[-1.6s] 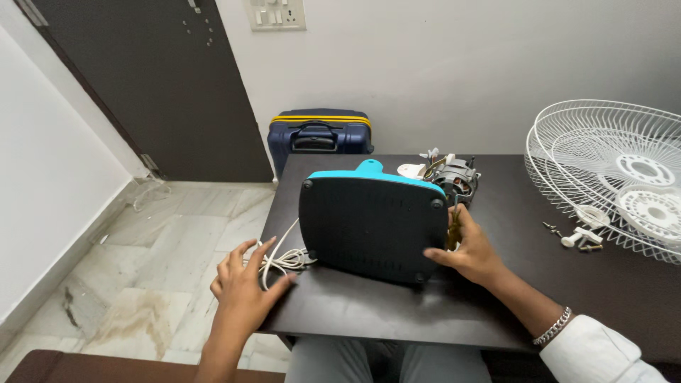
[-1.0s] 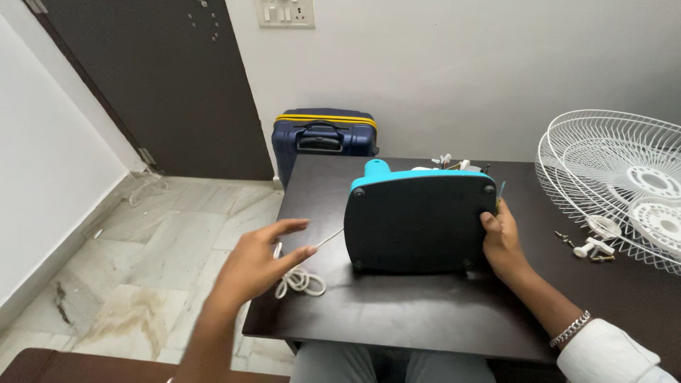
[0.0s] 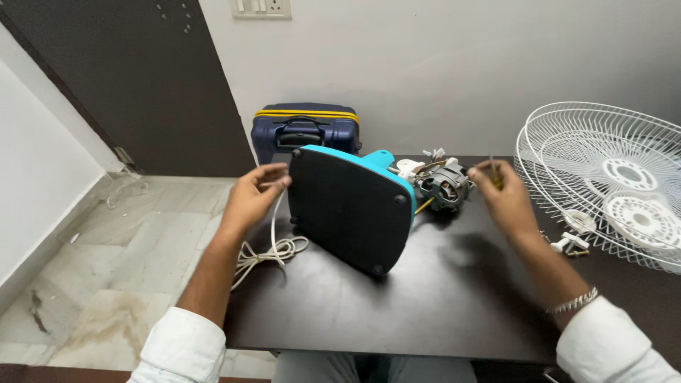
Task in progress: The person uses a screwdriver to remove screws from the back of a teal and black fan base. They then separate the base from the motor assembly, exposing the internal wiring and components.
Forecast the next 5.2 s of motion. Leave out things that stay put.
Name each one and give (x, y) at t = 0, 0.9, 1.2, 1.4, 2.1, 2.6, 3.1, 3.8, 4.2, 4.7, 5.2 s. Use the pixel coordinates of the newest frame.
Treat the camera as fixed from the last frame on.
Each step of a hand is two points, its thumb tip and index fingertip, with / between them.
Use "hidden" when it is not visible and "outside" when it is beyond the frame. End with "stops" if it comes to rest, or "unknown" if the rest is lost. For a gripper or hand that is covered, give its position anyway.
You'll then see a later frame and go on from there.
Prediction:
teal and black fan base: (351, 207) (344, 203) (330, 192) (319, 194) (313, 194) (317, 199) (292, 199) (317, 204) (286, 217) (275, 223) (285, 221)
fan motor assembly: (441, 185) (456, 206) (476, 221) (486, 230) (484, 229) (481, 236) (481, 236) (485, 244) (491, 248) (484, 250) (472, 240)
yellow-handled screwdriver: (496, 177) (504, 184) (515, 192) (516, 200) (514, 197) (560, 237) (550, 268) (575, 285) stops
left hand: (288, 176)/(283, 165) (321, 137)/(294, 123) (311, 136)/(305, 112) (301, 140)/(300, 114) (285, 154)/(286, 121) (254, 277)/(240, 205) (287, 283)/(232, 231) (288, 266)/(269, 240) (260, 202)/(237, 177) (262, 130)/(245, 118) (299, 140)/(282, 131)
right hand: (471, 173)/(475, 177) (462, 194)/(497, 183) (482, 213)/(503, 198) (490, 222)/(508, 197) (491, 204)/(498, 197) (562, 251)/(561, 230) (539, 274)/(547, 244) (513, 270)/(478, 219) (501, 261)/(505, 203) (514, 220)/(487, 215) (497, 209)/(492, 210)

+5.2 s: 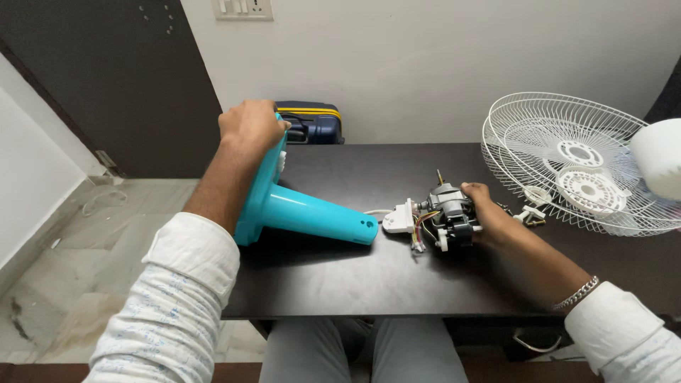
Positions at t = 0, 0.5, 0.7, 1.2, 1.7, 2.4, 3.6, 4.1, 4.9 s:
teal and black fan base: (277, 200) (274, 189) (279, 196) (281, 189) (271, 182) (267, 187) (268, 194) (273, 189) (267, 192)
fan motor assembly: (448, 215) (455, 219) (456, 219) (469, 214) (465, 210) (462, 203) (458, 195) stops
left hand: (287, 125)/(271, 117) (339, 220)/(350, 169) (349, 253)/(362, 202) (354, 223)/(364, 187) (355, 218)/(366, 178) (356, 216)/(364, 182) (346, 214)/(369, 190) (346, 209)/(367, 195) (353, 218)/(369, 190)
right hand: (469, 186)/(465, 189) (469, 190)/(476, 182) (461, 198)/(477, 175) (408, 233)/(410, 218) (391, 217)/(389, 204) (394, 220)/(386, 209) (394, 207)/(399, 203) (393, 201)/(397, 197) (398, 220)/(389, 213)

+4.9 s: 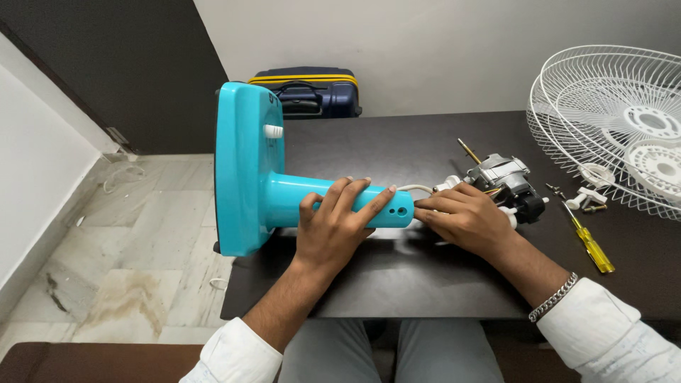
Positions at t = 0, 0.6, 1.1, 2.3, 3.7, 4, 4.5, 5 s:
right hand: (425, 219)/(415, 210) (423, 220)/(414, 215) (420, 222)/(413, 212) (418, 225)/(417, 214) (421, 221)/(419, 210) (455, 204)/(460, 201) (601, 200)/(603, 188) (601, 217)/(602, 203)

